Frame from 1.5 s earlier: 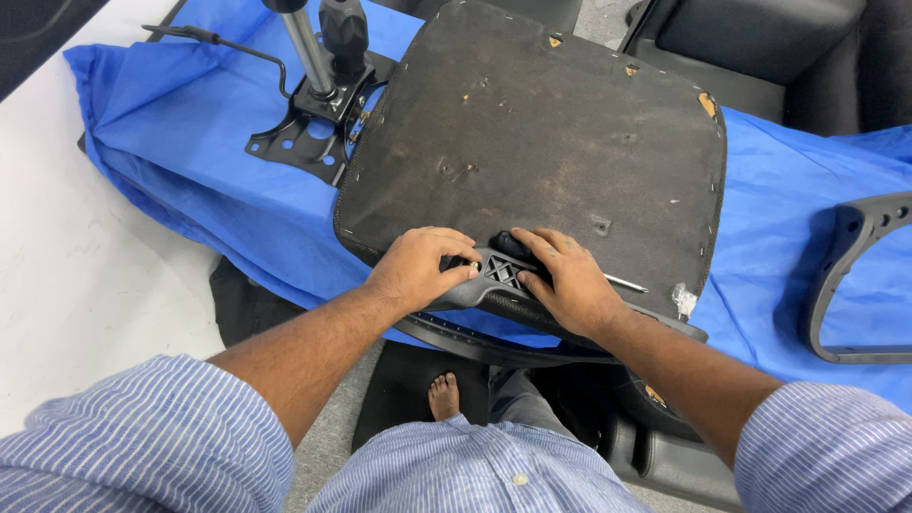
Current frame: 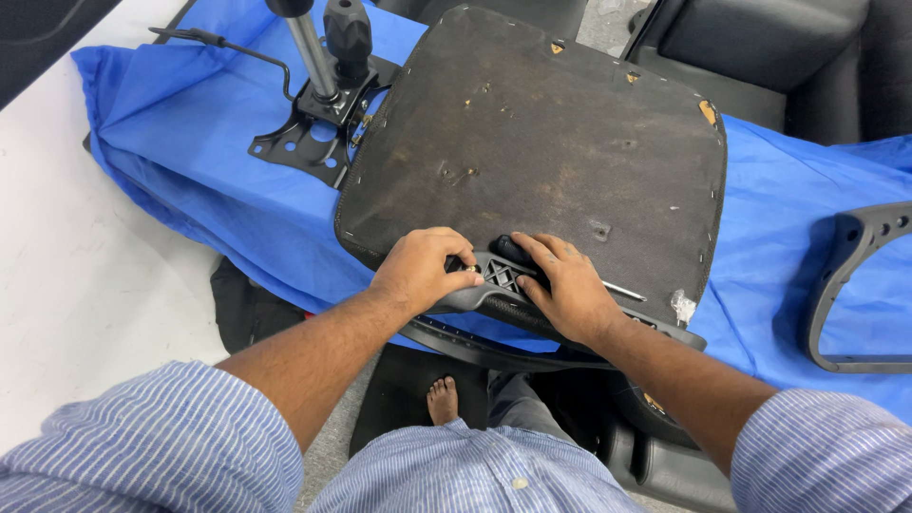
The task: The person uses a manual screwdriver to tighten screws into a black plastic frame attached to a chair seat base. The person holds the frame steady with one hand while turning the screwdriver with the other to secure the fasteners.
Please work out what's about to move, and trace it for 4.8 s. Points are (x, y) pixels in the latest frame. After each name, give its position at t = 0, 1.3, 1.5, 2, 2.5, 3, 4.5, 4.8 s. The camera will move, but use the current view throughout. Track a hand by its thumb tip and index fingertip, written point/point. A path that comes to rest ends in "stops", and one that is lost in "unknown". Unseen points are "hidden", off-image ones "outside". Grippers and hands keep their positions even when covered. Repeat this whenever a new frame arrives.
black-handled screwdriver: (549, 264) (549, 265) (550, 264) (548, 264) (550, 248) (527, 233) (441, 178) (490, 192)
small metal screw: (475, 269) (475, 270) (476, 265) (442, 227) (437, 223) (443, 214) (319, 137) (319, 143)
left hand: (480, 283)/(470, 268) (477, 279)/(474, 266) (475, 259)/(468, 254) (450, 236)/(440, 217) (445, 235)/(435, 222) (440, 226)/(436, 211) (350, 157)/(340, 154) (414, 199)/(405, 188)
right hand: (520, 283)/(516, 235) (519, 283)/(515, 235) (519, 284)/(516, 235) (527, 273)/(520, 228) (530, 250)/(532, 227) (506, 244)/(508, 208) (438, 191)/(433, 162) (488, 205)/(492, 182)

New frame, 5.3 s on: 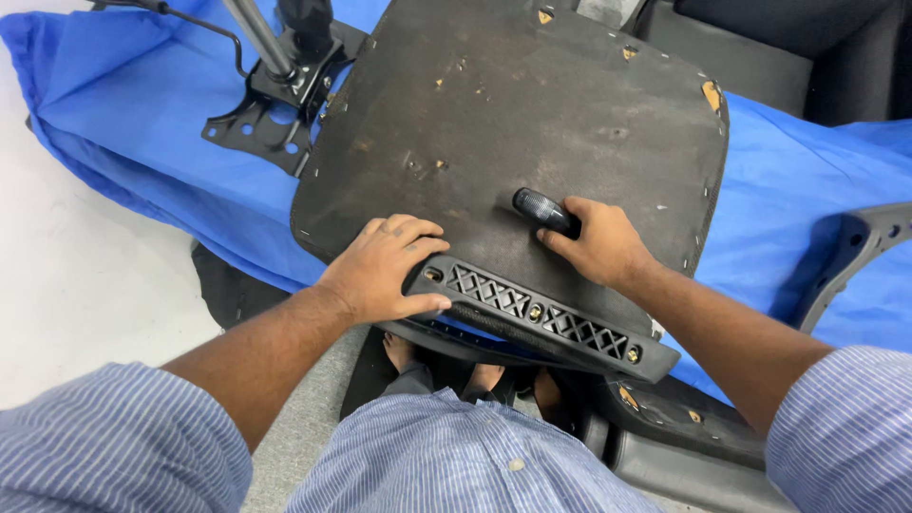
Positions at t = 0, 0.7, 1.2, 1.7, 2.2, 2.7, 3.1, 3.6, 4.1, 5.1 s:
black-handled screwdriver: (570, 224) (584, 196) (580, 215) (576, 218) (576, 223) (550, 229) (551, 226) (544, 240) (551, 244) (536, 260)
small metal screw: (534, 312) (534, 312) (534, 312) (534, 312) (534, 312) (534, 312) (521, 312) (521, 317) (525, 309) (514, 318)
left hand: (442, 307)/(443, 245) (499, 322)/(501, 260) (507, 313)/(505, 259) (506, 314)/(508, 261) (503, 313)/(504, 260) (499, 313)/(502, 261) (512, 305)/(516, 274) (527, 294)/(528, 285) (520, 316)/(525, 277) (499, 317)/(510, 275)
right hand: (543, 237)/(563, 228) (567, 183)/(576, 174) (565, 202)/(577, 196) (562, 212)/(573, 203) (563, 215)/(571, 200) (535, 241)/(541, 219) (536, 238)/(543, 216) (562, 194)/(530, 198) (568, 179)/(544, 204) (541, 209)/(524, 236)

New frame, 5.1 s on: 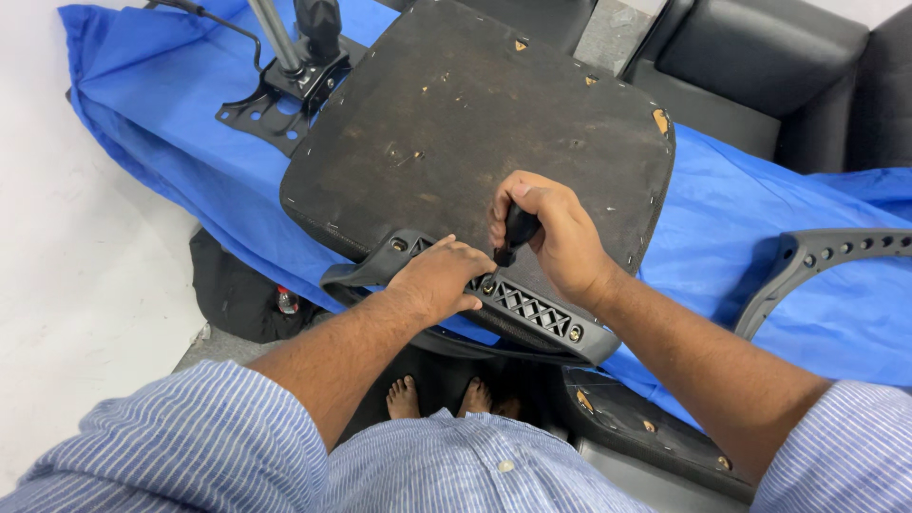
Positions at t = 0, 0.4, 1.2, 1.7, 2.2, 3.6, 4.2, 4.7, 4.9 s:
black-handled screwdriver: (513, 239) (494, 230) (516, 239) (527, 245) (524, 241) (522, 241) (518, 238) (526, 235) (534, 243)
left hand: (478, 306)/(492, 267) (481, 301)/(483, 255) (484, 302)/(498, 259) (482, 306)/(508, 269) (485, 309)/(505, 269) (489, 318)/(499, 266) stops
right hand: (520, 191)/(503, 217) (494, 175)/(485, 190) (527, 185)/(516, 203) (555, 192)/(524, 216) (547, 186)/(524, 206) (546, 183)/(520, 199) (515, 189)/(516, 226) (557, 165)/(525, 195) (559, 179)/(535, 216)

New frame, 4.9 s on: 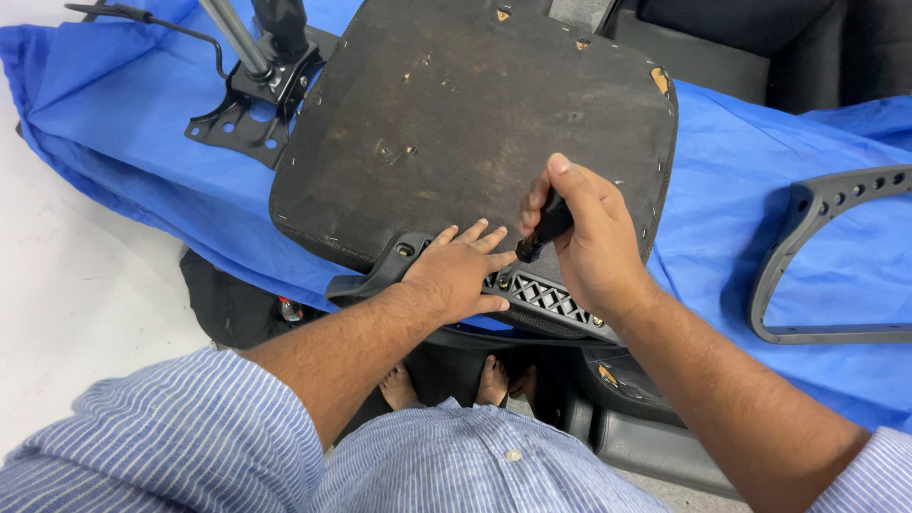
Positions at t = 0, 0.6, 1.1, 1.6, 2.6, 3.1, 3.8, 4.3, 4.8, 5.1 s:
right hand: (560, 164)/(538, 204) (516, 182)/(528, 215) (551, 157)/(521, 192) (531, 175)/(528, 217) (570, 170)/(524, 197) (536, 183)/(517, 216) (563, 170)/(524, 183) (558, 188)/(528, 215) (536, 186)/(510, 222) (564, 173)/(522, 189)

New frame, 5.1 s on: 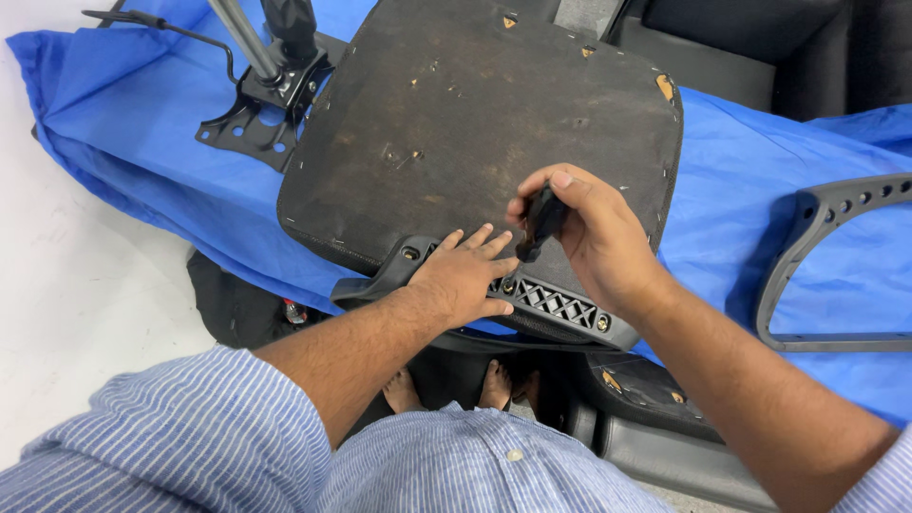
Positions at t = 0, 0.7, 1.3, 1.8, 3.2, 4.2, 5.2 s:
black-handled screwdriver: (537, 231) (546, 246) (533, 235) (542, 234) (538, 233) (547, 250) (553, 241)
right hand: (565, 177)/(524, 194) (568, 208)/(539, 245) (559, 183)/(524, 199) (572, 180)/(530, 208) (546, 173)/(524, 229) (563, 208)/(530, 244) (572, 190)/(540, 223)

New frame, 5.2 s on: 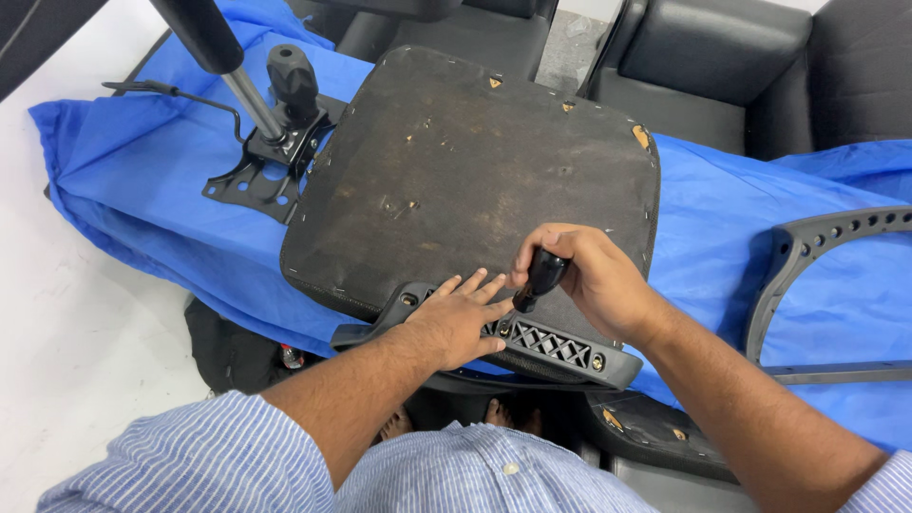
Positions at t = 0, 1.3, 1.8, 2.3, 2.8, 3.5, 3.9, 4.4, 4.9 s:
left hand: (505, 345)/(511, 303) (497, 349)/(515, 309) (494, 343)/(507, 306) (495, 344)/(507, 306) (477, 326)/(479, 272) (466, 330)/(480, 272) (462, 326)/(477, 273) (465, 325)/(481, 269) (458, 337)/(468, 276)
right hand: (549, 238)/(521, 268) (550, 245)/(533, 247) (517, 274)/(514, 258) (527, 288)/(509, 279) (539, 286)/(528, 261) (536, 294)/(530, 267) (526, 279)/(526, 251) (532, 280)/(539, 251) (536, 288)/(543, 263)

